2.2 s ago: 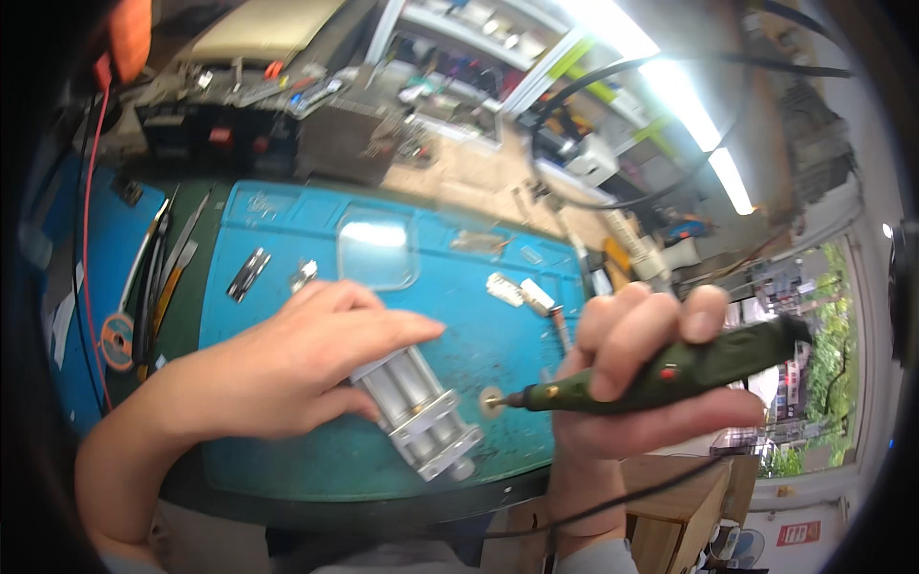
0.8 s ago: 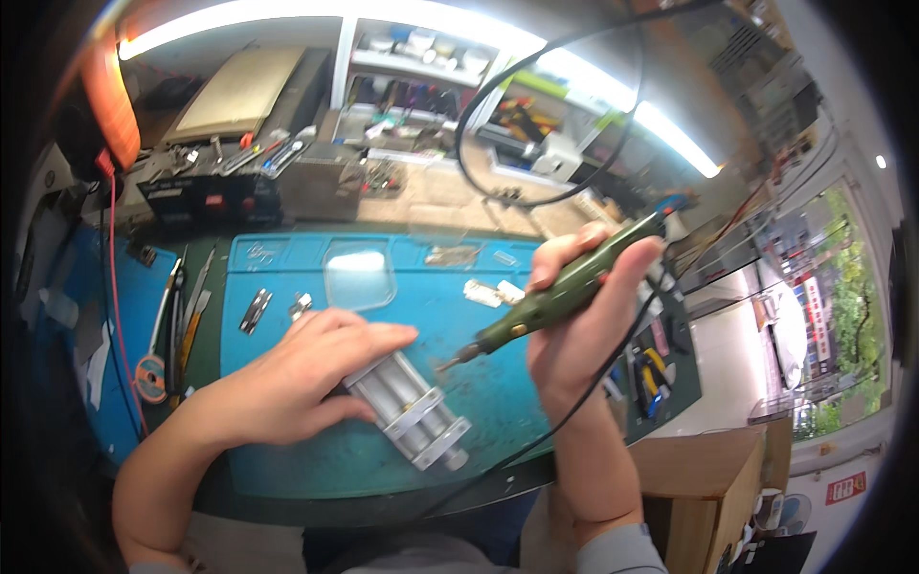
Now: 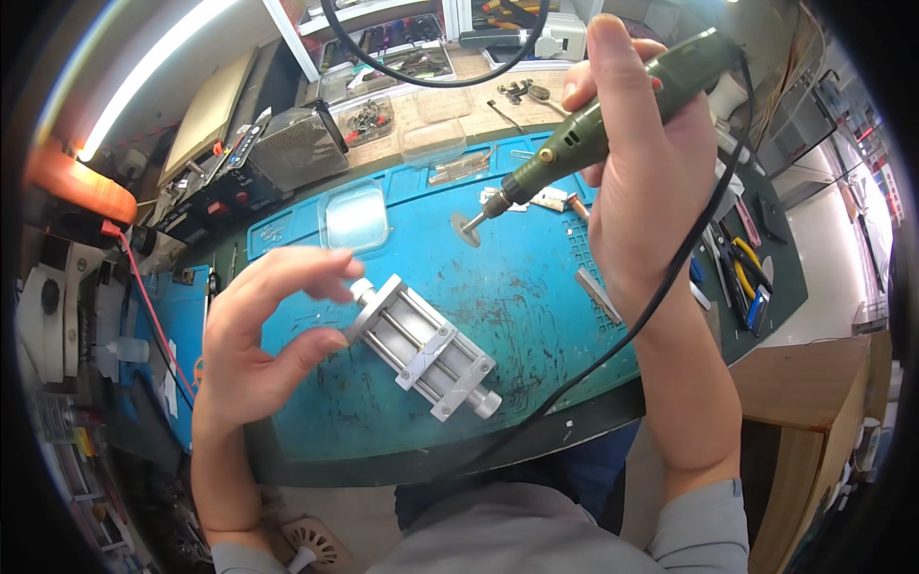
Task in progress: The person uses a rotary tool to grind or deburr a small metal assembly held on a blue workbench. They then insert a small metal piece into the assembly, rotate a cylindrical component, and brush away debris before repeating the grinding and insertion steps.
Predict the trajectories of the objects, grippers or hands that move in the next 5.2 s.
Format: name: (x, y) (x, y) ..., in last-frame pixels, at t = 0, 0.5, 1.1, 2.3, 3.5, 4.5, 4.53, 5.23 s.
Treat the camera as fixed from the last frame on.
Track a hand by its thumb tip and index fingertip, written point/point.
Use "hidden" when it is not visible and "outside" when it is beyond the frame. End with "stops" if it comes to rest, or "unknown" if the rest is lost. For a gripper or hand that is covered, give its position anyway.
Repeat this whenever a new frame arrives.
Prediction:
green rotary tool: (596, 129) (599, 125) (622, 120) (608, 153) (433, 187) (286, 375) (291, 365) (271, 354)
silver metal vise: (422, 347) (422, 347) (422, 347) (421, 341) (421, 370) stops
left hand: (351, 359)/(346, 262) (521, 572)/(511, 524) (478, 275)/(470, 267) (403, 375)/(405, 311) (343, 352)/(230, 250) (298, 410)/(315, 383) (299, 407)/(316, 378) (232, 375)/(222, 332)
right hand: (614, 16)/(592, 51) (625, 15)/(595, 49) (637, 27)/(614, 63) (598, 13)/(576, 34) (380, 234)/(383, 159) (359, 314)/(374, 279) (361, 320)/(379, 282) (341, 298)/(344, 286)

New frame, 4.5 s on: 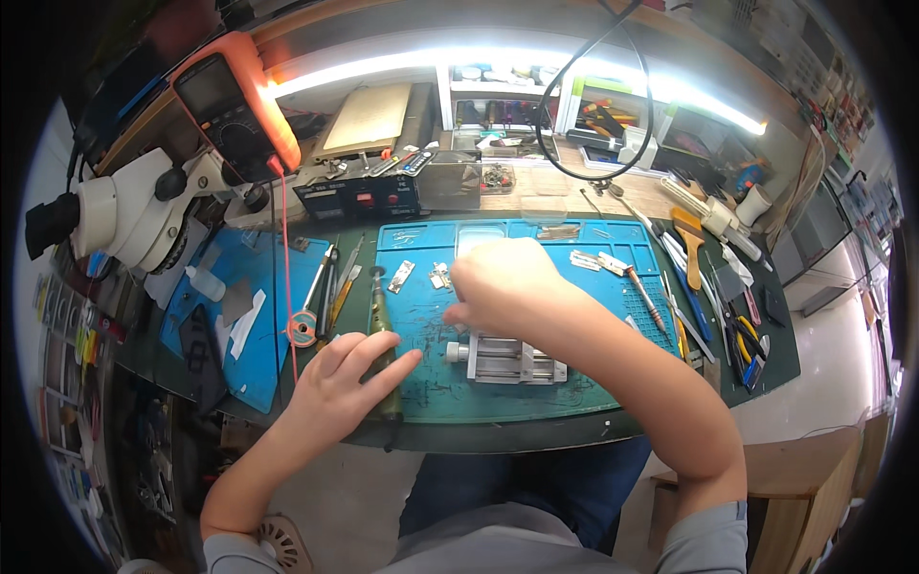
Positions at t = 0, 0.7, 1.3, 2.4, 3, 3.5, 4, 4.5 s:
green rotary tool: (383, 344) (377, 326) stops
small dark metal piece: hidden hidden (518, 310) (538, 351) stops
left hand: (379, 381)/(411, 357) (338, 332)/(354, 292) (505, 322)/(511, 275) (483, 359)/(506, 296) (493, 372)/(527, 346) (483, 368)/(524, 340) (472, 351)/(510, 328) (484, 362)/(519, 339)
right hand: (456, 324)/(476, 300) (450, 301)/(452, 293) (529, 320)/(520, 301) (545, 365)/(548, 347) stops

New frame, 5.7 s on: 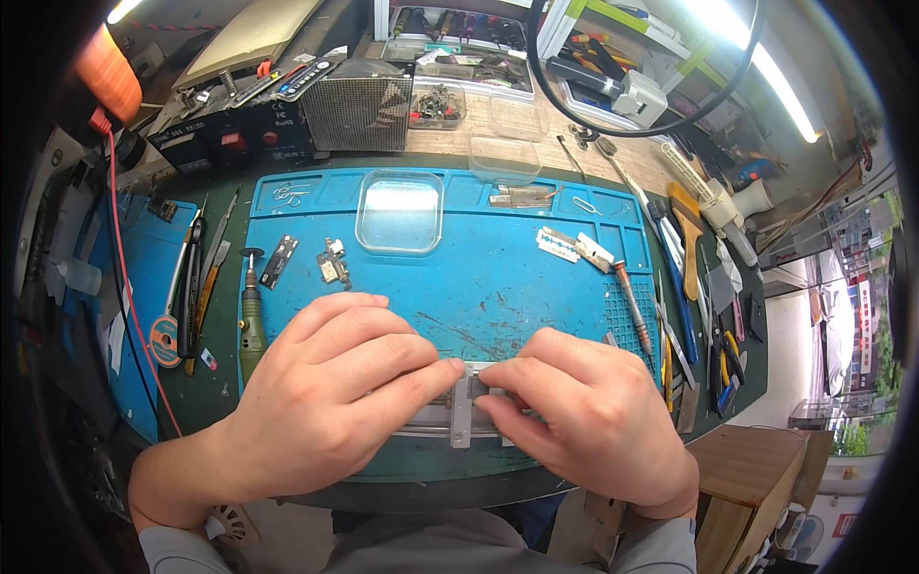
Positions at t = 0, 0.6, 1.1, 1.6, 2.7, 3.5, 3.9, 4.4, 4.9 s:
right hand: (494, 409)/(503, 389) (492, 406)/(496, 386) (491, 405)/(514, 396) (490, 407)/(517, 398) (539, 417)/(552, 379) (505, 455)/(534, 369) (504, 477)/(541, 367) (505, 469)/(545, 368) (504, 448)/(549, 357)

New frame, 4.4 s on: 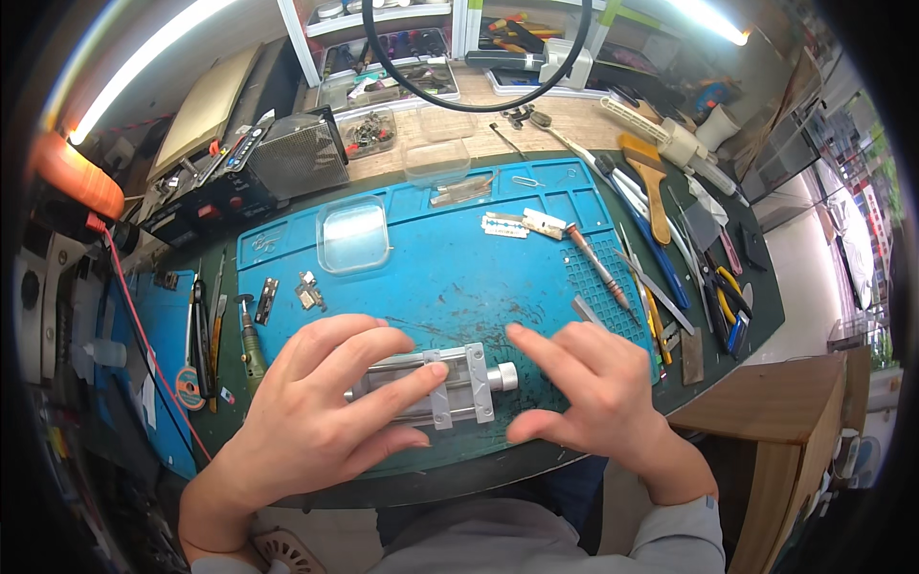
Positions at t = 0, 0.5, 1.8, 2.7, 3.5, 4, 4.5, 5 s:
right hand: (499, 449)/(514, 345) (494, 429)/(517, 334) (491, 454)/(506, 356) (491, 442)/(505, 355) (490, 435)/(500, 354) (494, 428)/(506, 361) (498, 418)/(503, 355) (498, 420)/(502, 358)

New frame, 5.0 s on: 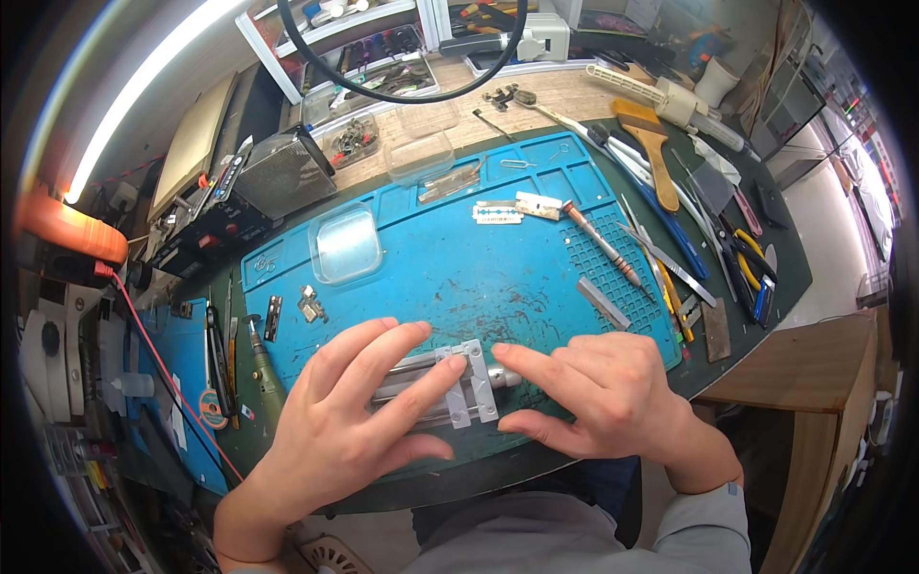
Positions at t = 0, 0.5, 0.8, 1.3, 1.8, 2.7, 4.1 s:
left hand: (438, 451)/(455, 367) (441, 447)/(451, 367) (444, 452)/(440, 353) (452, 464)/(450, 367) (449, 463)/(465, 380) (450, 453)/(436, 366) (456, 463)/(456, 368)
right hand: (509, 416)/(505, 352) (516, 405)/(510, 352) (519, 388)/(511, 352) stops

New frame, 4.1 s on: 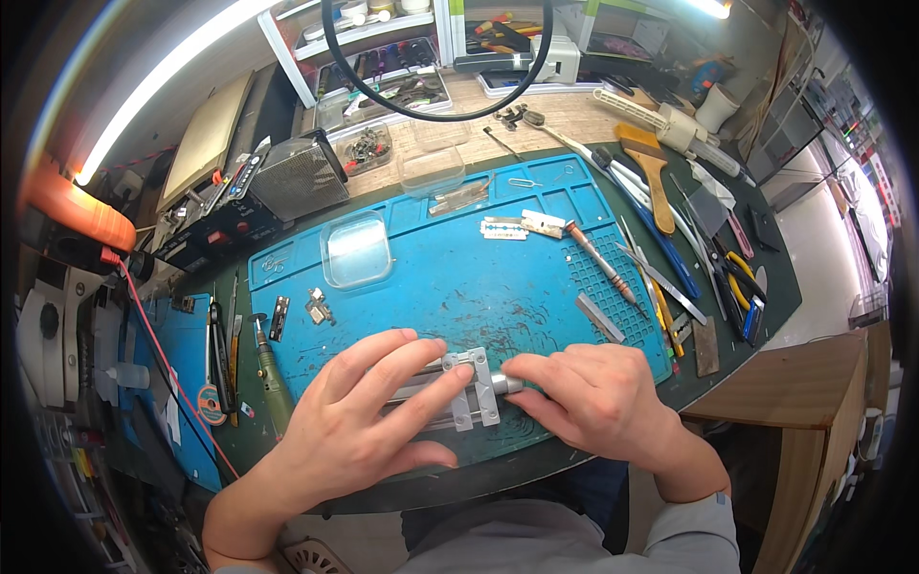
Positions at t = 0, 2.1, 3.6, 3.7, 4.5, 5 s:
left hand: (455, 467)/(459, 374) (452, 476)/(465, 395) (449, 460)/(444, 371) (452, 465)/(450, 377) (450, 466)/(451, 383) (438, 457)/(437, 373)

